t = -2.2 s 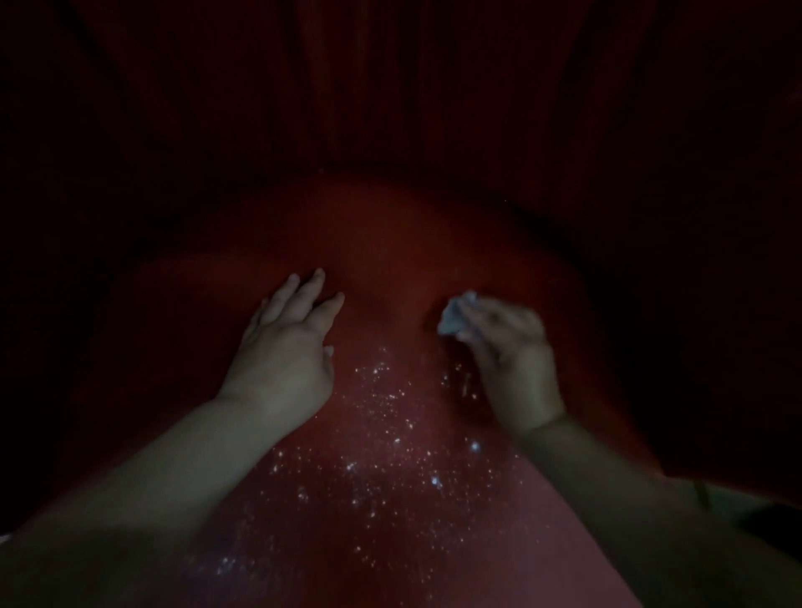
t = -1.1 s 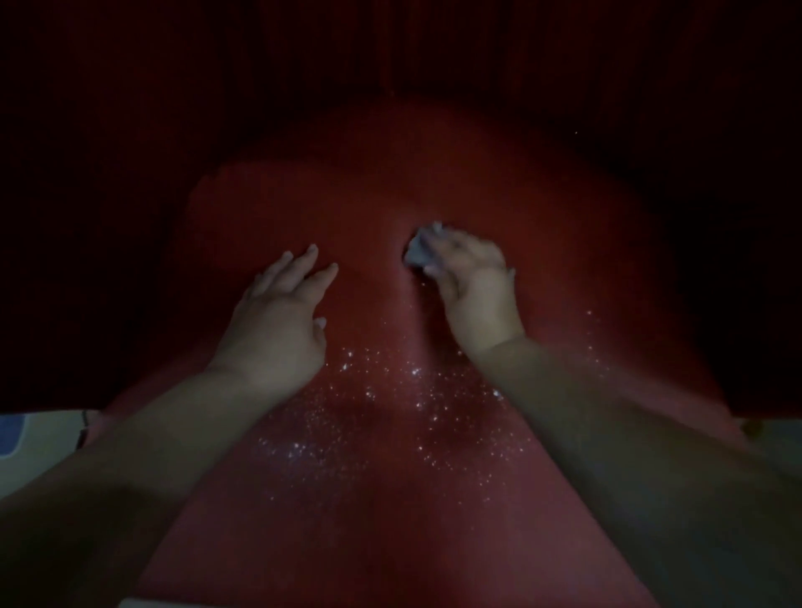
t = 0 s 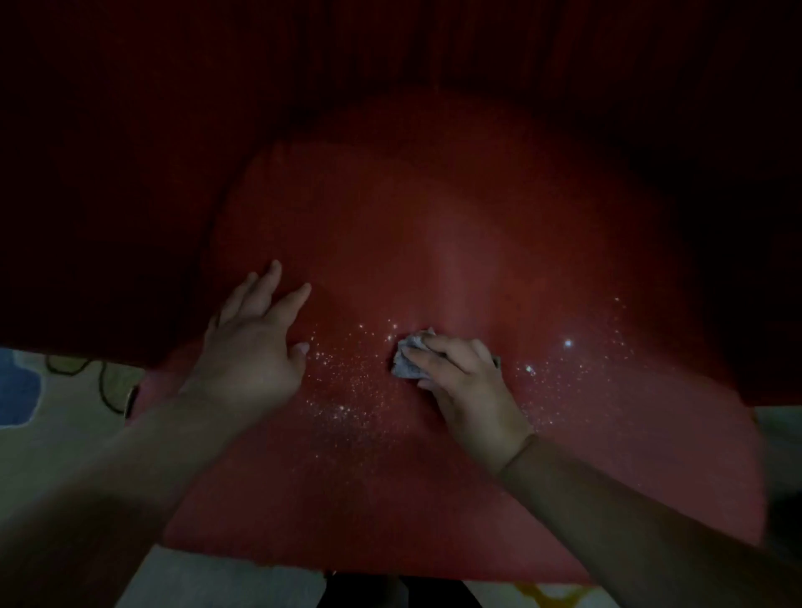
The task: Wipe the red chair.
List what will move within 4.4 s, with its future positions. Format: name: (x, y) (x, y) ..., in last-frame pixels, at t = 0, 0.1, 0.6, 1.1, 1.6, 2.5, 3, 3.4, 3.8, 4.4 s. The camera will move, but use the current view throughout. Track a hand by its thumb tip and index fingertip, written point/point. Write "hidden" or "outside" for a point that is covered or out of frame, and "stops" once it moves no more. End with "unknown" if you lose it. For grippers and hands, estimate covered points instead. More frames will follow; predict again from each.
small gray-blue cloth: (414, 356) (408, 329) (365, 329) (313, 292) (297, 293) (313, 380) (303, 419) (312, 426) (369, 420) (354, 461)
left hand: (307, 337)/(304, 273) (298, 346)/(293, 282) (266, 362)/(248, 289) (259, 392)/(241, 318) (252, 413)/(232, 340) (255, 455)/(236, 382) (270, 486)/(248, 392) (258, 496)/(245, 393) (263, 496)/(245, 392) (308, 480)/(290, 392)
right hand: (425, 375)/(404, 345) (420, 341)/(404, 315) (375, 338)/(358, 316) (333, 311)/(317, 278) (311, 313)/(297, 281) (312, 393)/(307, 371) (305, 437)/(291, 412) (315, 442)/(298, 418) (371, 435)/(354, 413) (351, 481)/(342, 449)

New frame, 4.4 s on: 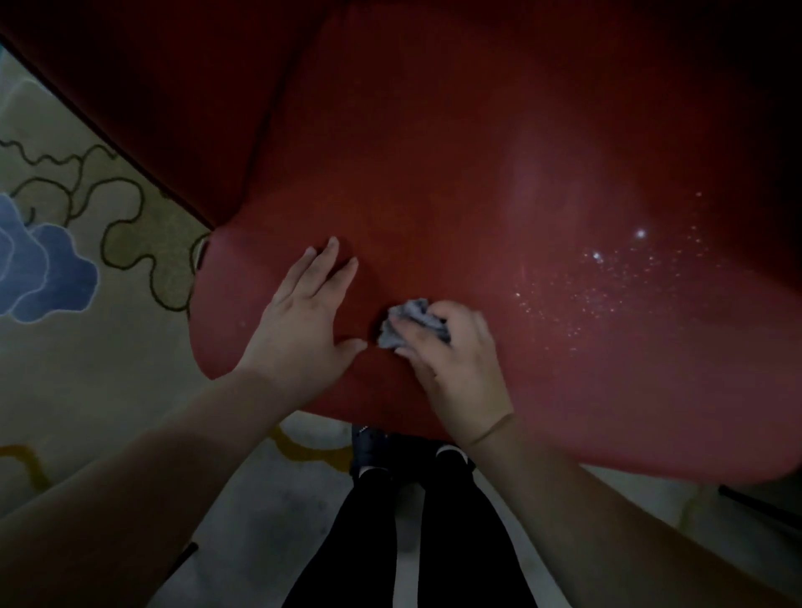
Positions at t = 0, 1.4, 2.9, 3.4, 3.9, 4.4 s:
small gray-blue cloth: (411, 323) (599, 250) (671, 192) (752, 98) (655, 177) (630, 280)
left hand: (364, 340)/(352, 255) (535, 319)/(532, 225) (587, 297)/(593, 202) (585, 278)/(593, 202) (580, 283)/(600, 198) (584, 280)/(599, 208)
right hand: (406, 341)/(401, 311) (599, 260)/(596, 231) (673, 216)/(680, 178) (769, 96)/(773, 79) (663, 200)/(658, 164) (642, 297)/(636, 266)

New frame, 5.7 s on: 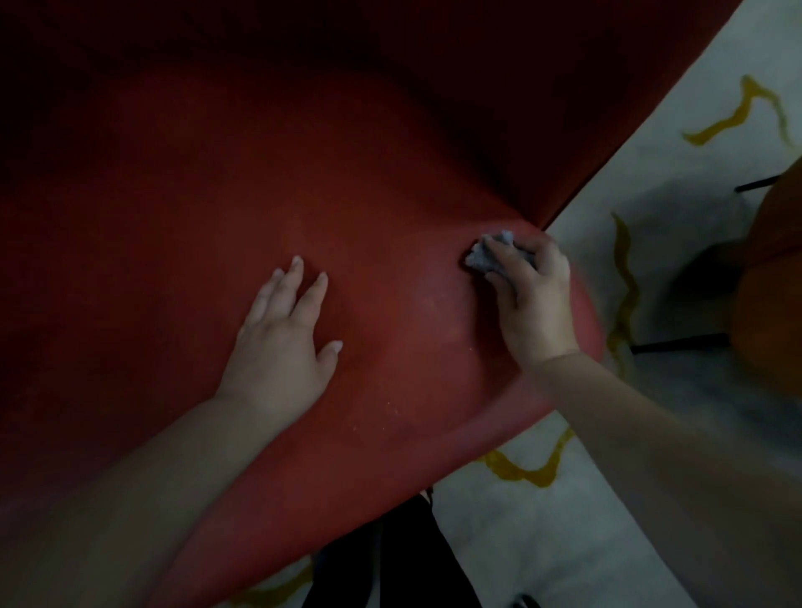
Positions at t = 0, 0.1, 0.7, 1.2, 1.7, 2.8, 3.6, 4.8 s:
small gray-blue cloth: (491, 253) (486, 262) (439, 320) (320, 379) (353, 376) (293, 231) (136, 368) hidden
left hand: (340, 338)/(320, 267) (341, 341)/(322, 269) (302, 384)/(294, 312) (267, 407)/(261, 336) (232, 428)/(224, 360) (139, 439)/(101, 380) (143, 459)/(88, 403) unknown
right hand: (498, 271)/(497, 239) (492, 282)/(488, 250) (442, 338)/(439, 301) (326, 399)/(317, 360) (353, 397)/(349, 360) (301, 248)/(291, 211) (159, 372)/(112, 368) unknown

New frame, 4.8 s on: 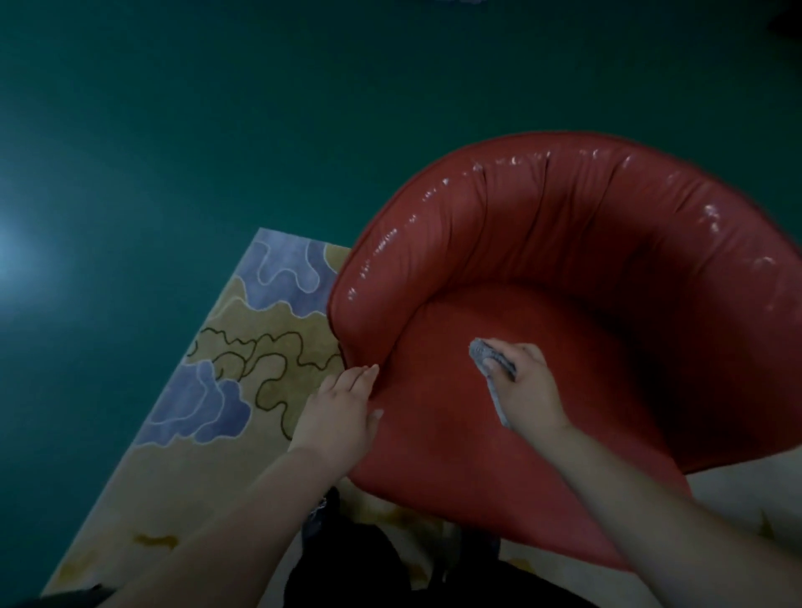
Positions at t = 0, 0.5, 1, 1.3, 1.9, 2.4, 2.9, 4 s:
small gray-blue cloth: (490, 364) (400, 345) (407, 321) (406, 293) (367, 288) (360, 291) (372, 296) (398, 277)
left hand: (379, 402)/(374, 355) (270, 345)/(281, 305) (288, 308)/(299, 269) (319, 263)/(334, 232) (353, 274)/(379, 221) stops
right hand: (489, 362)/(485, 339) (400, 341)/(405, 323) (408, 321)/(419, 304) (405, 290)/(419, 281) (363, 287)/(387, 282) (358, 290)/(380, 279) (372, 295)/(389, 284) (394, 276)/(411, 266)

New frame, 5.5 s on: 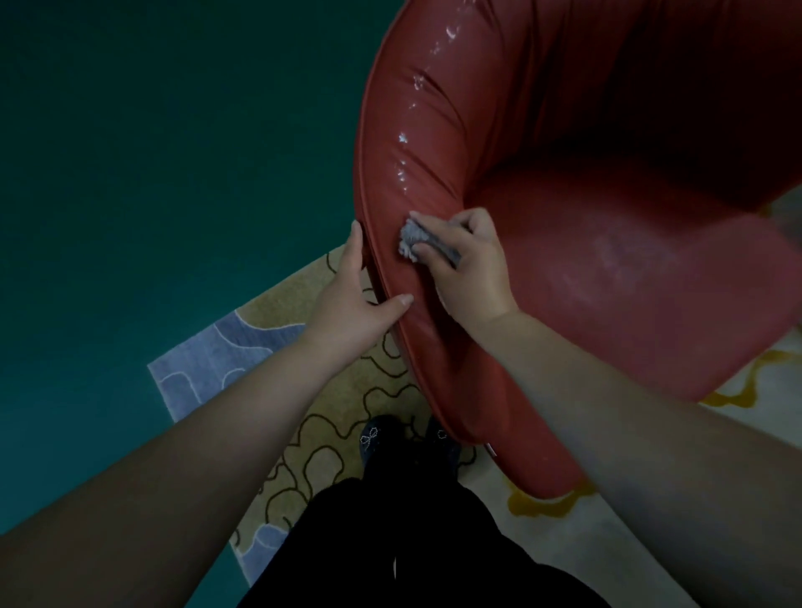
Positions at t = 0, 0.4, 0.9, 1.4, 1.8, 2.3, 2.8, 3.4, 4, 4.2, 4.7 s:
small gray-blue cloth: (421, 242) (415, 239) (418, 201) (414, 159) (420, 169) (419, 169) (429, 181) (418, 112) (424, 92) (440, 113) (444, 80)
left hand: (416, 294)/(353, 215) (408, 295)/(352, 210) (401, 259)/(346, 172) (392, 220)/(352, 128) (392, 222)/(353, 129) (391, 195)/(356, 104) (390, 196)/(357, 101) (387, 175)/(355, 91) (406, 127)/(394, 59) (406, 124)/(397, 62) (406, 99)/(408, 51)
right hand: (418, 244)/(418, 210) (414, 244)/(412, 208) (416, 207)/(418, 173) (411, 164)/(415, 134) (435, 148)/(428, 136) (411, 176)/(408, 153) (420, 190)/(414, 177) (411, 126)/(408, 109) (424, 93)/(432, 63) (450, 112)/(454, 88) (446, 88)/(451, 66)

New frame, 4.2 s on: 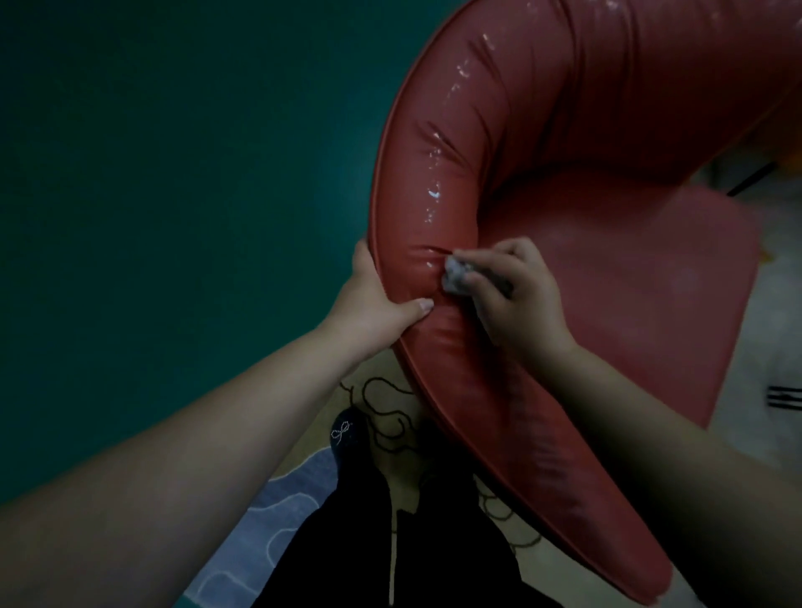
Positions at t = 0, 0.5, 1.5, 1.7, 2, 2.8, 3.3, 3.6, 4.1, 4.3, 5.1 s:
small gray-blue cloth: (460, 275) (451, 244) (422, 249) (493, 279) (441, 236) (439, 189) (457, 158) (454, 155) (470, 150) (431, 131) (454, 142)
left hand: (432, 301)/(381, 233) (412, 270)/(382, 214) (408, 224)/(388, 243) (408, 222)/(389, 237) (407, 218)/(388, 236) (411, 201)/(395, 183) (414, 201)/(399, 159) (423, 164)/(408, 134) (423, 160)/(414, 137) (426, 159)/(418, 139) (429, 144)/(421, 134)
right hand: (471, 271)/(464, 247) (457, 252)/(452, 229) (423, 264)/(418, 247) (491, 289)/(486, 273) (440, 249)/(436, 229) (444, 191)/(441, 165) (466, 155)/(469, 137) (452, 157)/(459, 133) (466, 159)/(468, 134) (435, 139)/(434, 123) (453, 150)/(450, 136)

